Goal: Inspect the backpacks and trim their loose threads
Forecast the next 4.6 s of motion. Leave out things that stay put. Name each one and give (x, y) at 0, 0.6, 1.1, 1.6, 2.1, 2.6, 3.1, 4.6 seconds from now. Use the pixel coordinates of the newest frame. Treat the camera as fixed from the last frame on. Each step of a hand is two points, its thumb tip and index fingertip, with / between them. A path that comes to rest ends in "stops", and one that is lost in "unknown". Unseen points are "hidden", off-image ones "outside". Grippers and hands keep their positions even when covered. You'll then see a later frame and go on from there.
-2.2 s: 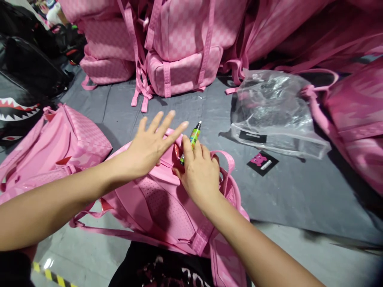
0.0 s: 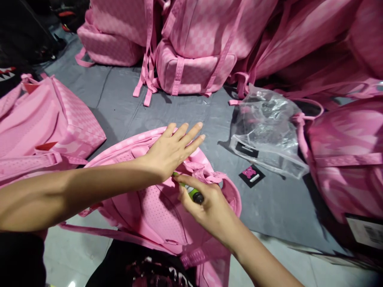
pink camouflage backpack: (163, 199) (163, 203) (164, 208) (160, 205) (160, 205) (155, 202) (155, 200) (152, 198)
green pen-shaped thread trimmer: (190, 190) (193, 191) (170, 184) (172, 183) (171, 182) (167, 180) (166, 172) hidden
left hand: (179, 162)/(204, 138) (171, 158)/(203, 136) (151, 148)/(192, 125) (145, 150)/(179, 119) (148, 149)/(181, 120) (149, 147)/(180, 120) (149, 148)/(179, 120) (156, 155)/(176, 119)
right hand: (181, 190)/(172, 183) (181, 190)/(173, 183) (169, 188)/(158, 173) (171, 188)/(161, 173) (166, 183)/(156, 167) (163, 183)/(153, 167) (162, 176)/(159, 162) unknown

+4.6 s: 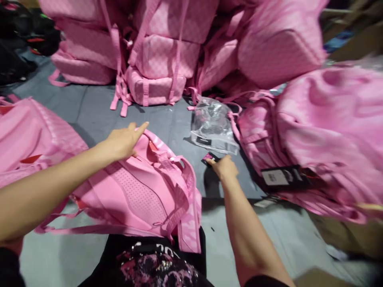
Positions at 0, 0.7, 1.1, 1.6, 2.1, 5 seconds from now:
pink camouflage backpack: (138, 187) (121, 216) (125, 210) (133, 202) (130, 197) outside
pink camouflage backpack: (329, 132) (329, 132) (329, 132) (329, 132) (329, 132) outside
green pen-shaped thread trimmer: hidden (203, 197) (171, 169) hidden hidden hidden
small black label with pink logo: hidden (178, 174) (155, 159) hidden hidden hidden
left hand: (136, 153)/(147, 125) (163, 179)/(168, 176) (117, 170)/(108, 155) (121, 162)/(111, 148) (117, 158)/(113, 148) (155, 110)/(154, 105)

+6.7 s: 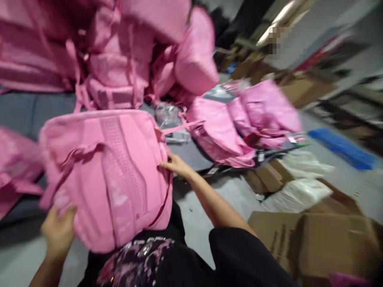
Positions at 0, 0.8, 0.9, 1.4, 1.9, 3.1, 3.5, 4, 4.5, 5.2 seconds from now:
pink camouflage backpack: (108, 175) (114, 184) (114, 183) (121, 181) hidden (113, 168) (109, 169) (109, 168) (108, 165) (106, 162)
green pen-shaped thread trimmer: hidden hidden hidden hidden (175, 181) (169, 165) (168, 163) (167, 159) (165, 159) (165, 154)
left hand: (80, 213)/(86, 207) (151, 174)/(145, 164) (154, 176)/(145, 167) (141, 145)/(132, 139) unknown
right hand: (161, 166)/(162, 162) (149, 173)/(155, 172) (149, 172)/(154, 170) (153, 171)/(157, 165) (171, 177)/(170, 168) (158, 163)/(158, 164) (158, 161)/(158, 164) (157, 158)/(156, 163) (157, 157)/(156, 163) (156, 153)/(157, 160)

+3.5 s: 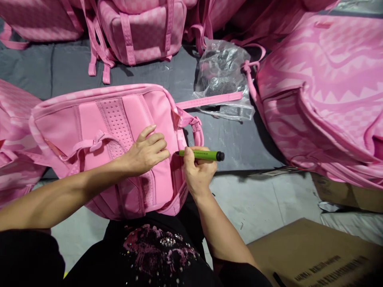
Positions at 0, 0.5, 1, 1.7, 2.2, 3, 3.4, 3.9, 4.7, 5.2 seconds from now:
pink camouflage backpack: (114, 150) (113, 149) (111, 146) (109, 141) (113, 140) (82, 175) (144, 211) (145, 197) (144, 188) (150, 181)
green pen-shaped thread trimmer: (201, 155) (201, 148) (197, 146) (198, 139) (195, 136) (231, 222) (149, 205) (149, 173) (150, 187) (149, 139)
left hand: (161, 150)/(162, 155) (163, 151)/(162, 155) (163, 150)/(162, 154) (162, 150)/(162, 154) (166, 151)/(163, 152) (162, 185)/(140, 172) (123, 193)/(127, 185) (113, 169)/(109, 147) (137, 159)/(136, 124) (133, 154)/(131, 123)
right hand: (183, 149)/(183, 152) (182, 144)/(181, 150) (183, 141)/(181, 148) (182, 136)/(183, 146) (179, 134)/(183, 144) (197, 206)/(208, 194) (144, 201)/(124, 198) (142, 172)/(134, 168) (146, 185)/(136, 182) (142, 155)/(141, 131)

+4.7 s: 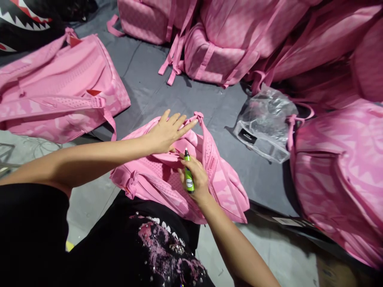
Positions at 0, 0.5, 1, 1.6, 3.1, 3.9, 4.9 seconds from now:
pink camouflage backpack: (178, 171) (180, 170) (180, 168) (185, 167) (177, 163) (179, 165) (183, 169)
green pen-shaped thread trimmer: (188, 171) (194, 137) (195, 142) (213, 165) (183, 159) (186, 160) (175, 156)
left hand: (177, 147)/(197, 119) (176, 142)/(190, 117) (173, 141)/(190, 121) (179, 145)/(194, 121) (184, 144)/(196, 123) (175, 144)/(194, 122) (152, 137)/(181, 117)
right hand: (181, 169)/(180, 162) (180, 147)/(191, 127) (185, 150)/(192, 128) (200, 158)/(206, 140) (178, 156)/(176, 153) (179, 156)/(177, 154) (170, 154)/(168, 148)

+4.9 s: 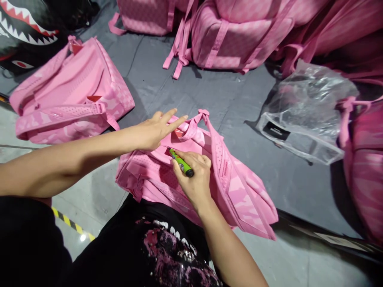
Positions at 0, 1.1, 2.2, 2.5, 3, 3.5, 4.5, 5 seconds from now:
green pen-shaped thread trimmer: (181, 162) (179, 159) (178, 159) (196, 164) (192, 159) (184, 158) hidden hidden
left hand: (156, 140)/(187, 116) (157, 138)/(176, 111) (160, 140)/(176, 110) (176, 147)/(203, 114) (181, 141)/(207, 122) (164, 138)/(190, 111) (162, 136)/(180, 118) (160, 137)/(180, 117)
right hand: (174, 160)/(173, 153) (173, 157)/(173, 152) (174, 156)/(172, 152) (188, 160)/(185, 157) (187, 158)/(184, 156) (177, 157)/(175, 153) (281, 131)/(283, 130) (270, 138)/(279, 136)

